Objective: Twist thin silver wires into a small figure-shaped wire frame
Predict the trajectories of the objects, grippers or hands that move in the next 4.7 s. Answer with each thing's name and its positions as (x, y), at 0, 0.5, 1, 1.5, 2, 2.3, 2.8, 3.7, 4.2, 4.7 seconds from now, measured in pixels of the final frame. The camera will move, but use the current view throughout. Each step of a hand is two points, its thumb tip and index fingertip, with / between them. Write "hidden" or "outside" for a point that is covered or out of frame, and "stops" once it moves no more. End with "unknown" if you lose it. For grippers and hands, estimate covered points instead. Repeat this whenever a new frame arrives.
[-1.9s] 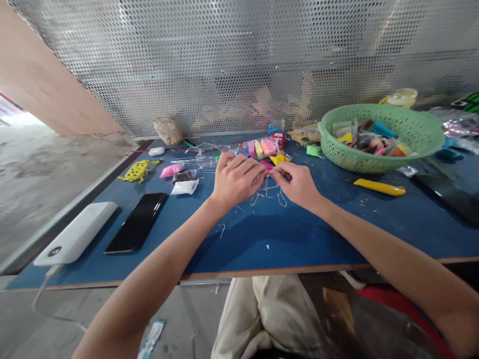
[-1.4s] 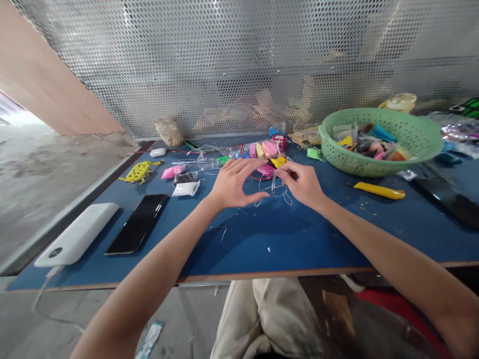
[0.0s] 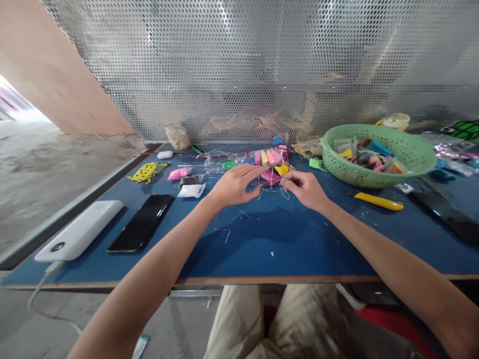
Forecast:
long thin silver wire: hidden hidden hidden hidden hidden hidden hidden hidden (303, 160) (317, 148)
left hand: (259, 185)/(272, 170) (259, 180)/(271, 168) (259, 174)/(263, 163) (259, 173)/(262, 164) (260, 174)/(265, 166) (260, 173)/(264, 164) (260, 175)/(263, 165) (275, 191)/(268, 158) (269, 186)/(267, 163) (268, 188)/(268, 160)
right hand: (282, 181)/(284, 188) (283, 182)/(282, 184) (284, 181)/(284, 167) (282, 184)/(286, 174) (282, 184)/(286, 180) (283, 181)/(283, 180) (283, 179)/(282, 177) (286, 174)/(284, 175) (297, 166)/(287, 170) (303, 162)/(293, 167)

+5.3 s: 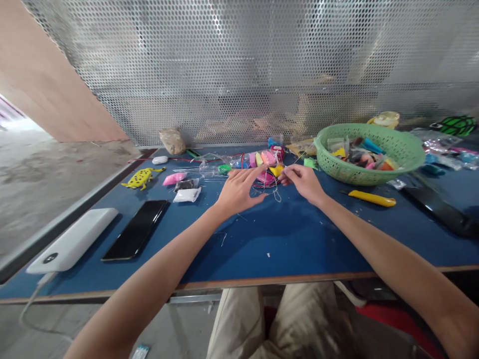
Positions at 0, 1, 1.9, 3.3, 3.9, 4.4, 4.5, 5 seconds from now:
small silver wire figure frame: (272, 184) (273, 194) (274, 194) (274, 194) (272, 193) (272, 192) stops
long thin silver wire: (295, 162) (291, 168) (289, 165) (286, 166) (284, 166) (287, 164) (288, 164) (308, 156)
left hand: (265, 193)/(268, 167) (267, 199)/(275, 179) (268, 192)/(271, 183) (263, 191)/(274, 192) (263, 193)/(277, 192) (264, 191)/(273, 188) (265, 191)/(272, 188) (268, 184)/(268, 185)
right hand: (284, 171)/(282, 175) (277, 180)/(279, 176) (275, 184)/(277, 178) (273, 186)/(273, 182) (274, 191)/(272, 180) (274, 189)/(274, 179) (274, 188)/(275, 180) (275, 184)/(279, 177)

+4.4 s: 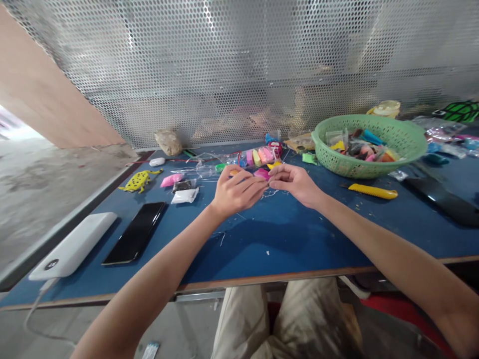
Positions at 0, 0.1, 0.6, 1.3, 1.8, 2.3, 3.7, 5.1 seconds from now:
small silver wire figure frame: (269, 189) (268, 189) (269, 186) (270, 190) (269, 190) (268, 191) (268, 190) (269, 200)
long thin silver wire: (283, 161) (284, 160) (304, 151) (308, 147) hidden hidden (306, 135) (299, 145)
right hand: (270, 186)/(270, 176) (270, 186)/(271, 177) (271, 182)/(275, 174) (272, 183)/(277, 173) (272, 179)/(280, 168) (271, 181)/(277, 170) (272, 182)/(267, 178) (269, 186)/(270, 190)

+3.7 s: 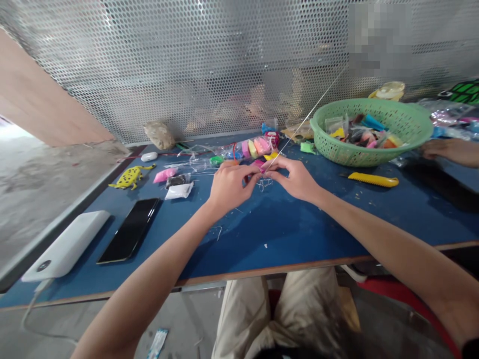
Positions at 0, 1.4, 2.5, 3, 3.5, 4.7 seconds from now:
small silver wire figure frame: (263, 182) (265, 192) (262, 186) (263, 184) (267, 191) (261, 194)
long thin silver wire: (303, 122) (296, 133) (286, 149) (294, 152) (311, 136) (332, 156)
left hand: (259, 175)/(262, 175) (261, 186)/(264, 186) (256, 186)/(260, 183) (258, 183)/(261, 180) (261, 184)/(263, 192) (263, 188)/(265, 196)
right hand: (267, 174)/(263, 170) (265, 178)/(266, 182) (264, 180)/(263, 179) (265, 178)/(264, 179) (265, 180)/(266, 182) (267, 184)/(266, 188)

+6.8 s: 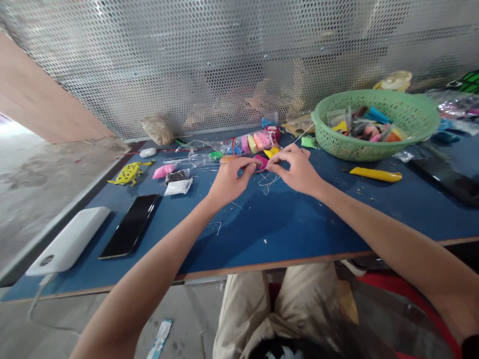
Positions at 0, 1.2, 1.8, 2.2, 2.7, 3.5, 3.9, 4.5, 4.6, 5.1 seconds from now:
long thin silver wire: (312, 127) (308, 137) (312, 132) (308, 135) (304, 119) (309, 117) (306, 111) (279, 148) (277, 149) (286, 147)
left hand: (255, 167)/(263, 165) (256, 173)/(258, 177) (259, 173)/(263, 173) (260, 171)/(262, 174) (262, 174)/(263, 178) (262, 173)/(265, 177) (259, 173)/(264, 176) stops

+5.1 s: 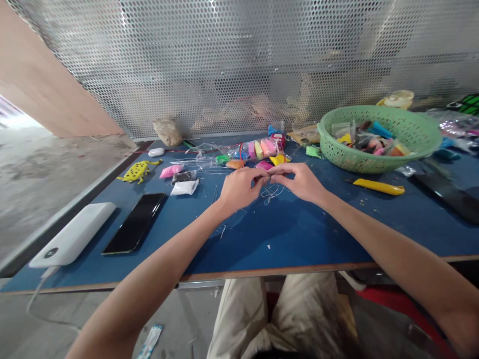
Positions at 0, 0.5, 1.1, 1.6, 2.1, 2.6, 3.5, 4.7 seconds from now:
small silver wire figure frame: (271, 191) (261, 176) (260, 175) (267, 194) (267, 197) stops
long thin silver wire: (293, 155) (304, 202) (283, 167) (282, 166) (267, 164) (264, 170) (197, 179) (217, 170)
left hand: (264, 179)/(268, 180) (251, 167)/(253, 167) (253, 164)/(253, 165) (264, 182)/(266, 183) (253, 159)/(258, 156) (253, 174)/(259, 176) (193, 183)/(196, 180) (214, 170)/(217, 170)
right hand: (273, 179)/(265, 172) (278, 166)/(273, 173) (279, 170)/(280, 178) (286, 163)/(284, 165) (279, 168)/(271, 169) (286, 170)/(279, 170) (269, 197)/(262, 189) (279, 184)/(272, 184)

